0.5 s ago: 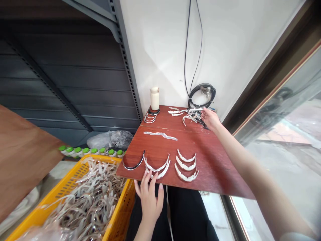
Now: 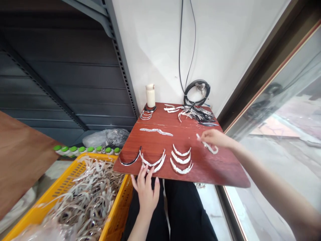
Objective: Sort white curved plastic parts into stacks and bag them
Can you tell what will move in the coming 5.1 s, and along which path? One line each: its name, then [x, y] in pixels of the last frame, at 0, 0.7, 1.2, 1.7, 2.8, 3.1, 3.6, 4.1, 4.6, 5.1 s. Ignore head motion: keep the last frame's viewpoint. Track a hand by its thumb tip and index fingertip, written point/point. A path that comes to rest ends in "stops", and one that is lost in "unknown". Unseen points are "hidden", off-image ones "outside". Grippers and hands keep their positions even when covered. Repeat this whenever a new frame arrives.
wide white curved plastic part: [208, 146] [209, 176] stops
white curved plastic part: hidden hidden [188, 111] [181, 109] [152, 163] [153, 163] stops
white curved plastic part: hidden hidden hidden hidden [178, 115] [178, 115] [178, 115] [181, 114] [181, 113] [165, 108]
right hand: [197, 140]/[204, 142] [197, 147]/[201, 151] [191, 111]/[191, 110] [184, 105]/[183, 105] [154, 162]/[154, 163] [155, 162]/[155, 164] [155, 162]/[156, 163] [180, 120]/[180, 119] [182, 118]/[182, 120] [178, 105]/[179, 110]

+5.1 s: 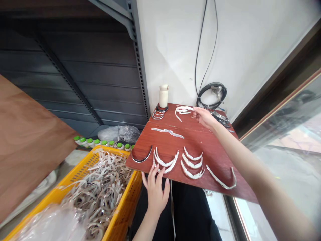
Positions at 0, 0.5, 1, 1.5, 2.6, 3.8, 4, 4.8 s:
stack of white curved plastic parts: [192, 171] [192, 171] [192, 171] [192, 171] [192, 171] [192, 171] [193, 169] [192, 163]
white curved plastic part: [180, 109] [169, 150] [167, 158] stops
white curved plastic part: hidden hidden hidden [196, 116] [195, 146] [192, 156] stops
right hand: [193, 107]/[193, 113] [161, 134]/[166, 139] [159, 155]/[166, 154] [196, 118]/[196, 118] [200, 145]/[199, 134] [196, 155]/[194, 157] [194, 163]/[195, 165] [193, 167]/[193, 156]

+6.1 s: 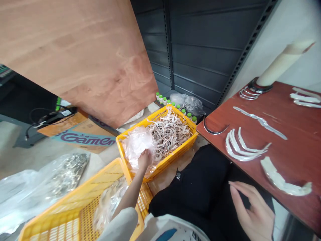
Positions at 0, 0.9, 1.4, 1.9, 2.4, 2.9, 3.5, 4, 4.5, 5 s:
stack of white curved plastic parts: [284, 185] [284, 185] [284, 185] [284, 185] [284, 185] [284, 185] [284, 185] [284, 185] [284, 180] [280, 179]
small clear zip bag: [146, 149] [178, 155] [203, 170] [202, 167] [216, 172] [210, 172] [209, 170] [206, 169] stops
left hand: [152, 153]/[149, 151] [180, 163]/[177, 165] [214, 187]/[219, 185] [212, 181]/[210, 182] [185, 185]/[189, 177] [181, 175]/[182, 169] [215, 194]/[216, 178] [203, 181]/[210, 180] [212, 185]/[214, 177] [211, 185]/[213, 176]
right hand: [233, 190]/[231, 186] [204, 181]/[203, 174] [222, 178]/[219, 180] [217, 178]/[216, 174] [234, 177]/[232, 179] [223, 176]/[223, 181] [218, 177]/[220, 182] [220, 179]/[222, 183] [287, 188]/[289, 187] [283, 185]/[287, 184]

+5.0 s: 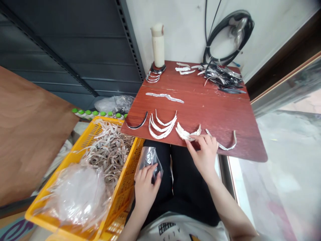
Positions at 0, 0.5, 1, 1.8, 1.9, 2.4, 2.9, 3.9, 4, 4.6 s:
stack of white curved plastic parts: [188, 136] [188, 136] [188, 136] [188, 136] [188, 136] [187, 137] [185, 140] [156, 169] [156, 168] [158, 166]
left hand: [159, 174]/[157, 165] [159, 174]/[158, 165] [159, 174]/[158, 165] [159, 173]/[158, 165] [159, 174]/[158, 165] [153, 176]/[157, 165] [150, 175]/[154, 163] [154, 176]/[152, 161] [154, 176]/[153, 160] [155, 173]/[153, 158]
right hand: [189, 141]/[191, 137] [188, 140]/[191, 135] [187, 141]/[189, 137] [188, 139]/[189, 134] [188, 139]/[189, 134] [186, 140]/[187, 136] [184, 143]/[186, 141] [157, 173]/[154, 170] [155, 171]/[153, 168] [161, 157]/[165, 159]

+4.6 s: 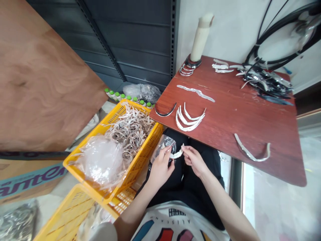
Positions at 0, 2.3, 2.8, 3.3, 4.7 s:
small clear zip bag: [165, 148] [82, 233] [98, 222] hidden hidden
left hand: [172, 161]/[173, 146] [88, 233]/[82, 227] [112, 213]/[109, 212] [131, 158]/[134, 152] [188, 138]/[190, 126]
right hand: [182, 147]/[184, 151] [188, 161]/[189, 164] [188, 161]/[185, 160] [178, 173]/[178, 171] [275, 63]/[271, 63]

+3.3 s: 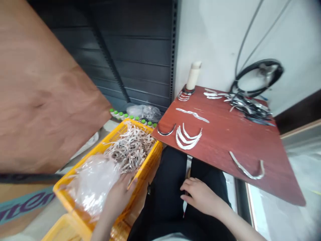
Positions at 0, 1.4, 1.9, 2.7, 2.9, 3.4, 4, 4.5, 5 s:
white curved plastic part: hidden [243, 98] [228, 124] [213, 156] stops
black curved plastic part: hidden [243, 97] [243, 97] [231, 107] [236, 102] [188, 140] [163, 128] [167, 133] [171, 134]
left hand: [134, 179]/[136, 172] [189, 157]/[191, 144] [190, 158]/[190, 145] [211, 172]/[217, 160] [205, 171]/[211, 159] [178, 146]/[179, 138] [158, 133]/[154, 127] [167, 137]/[165, 128] [165, 137]/[164, 130]
right hand: [182, 195]/[181, 192] [251, 95]/[249, 94] [233, 133]/[231, 128] [229, 114]/[232, 113] [236, 108]/[234, 109] [193, 135]/[187, 136] [168, 128]/[167, 130] [169, 132]/[168, 135] [244, 93]/[243, 92]

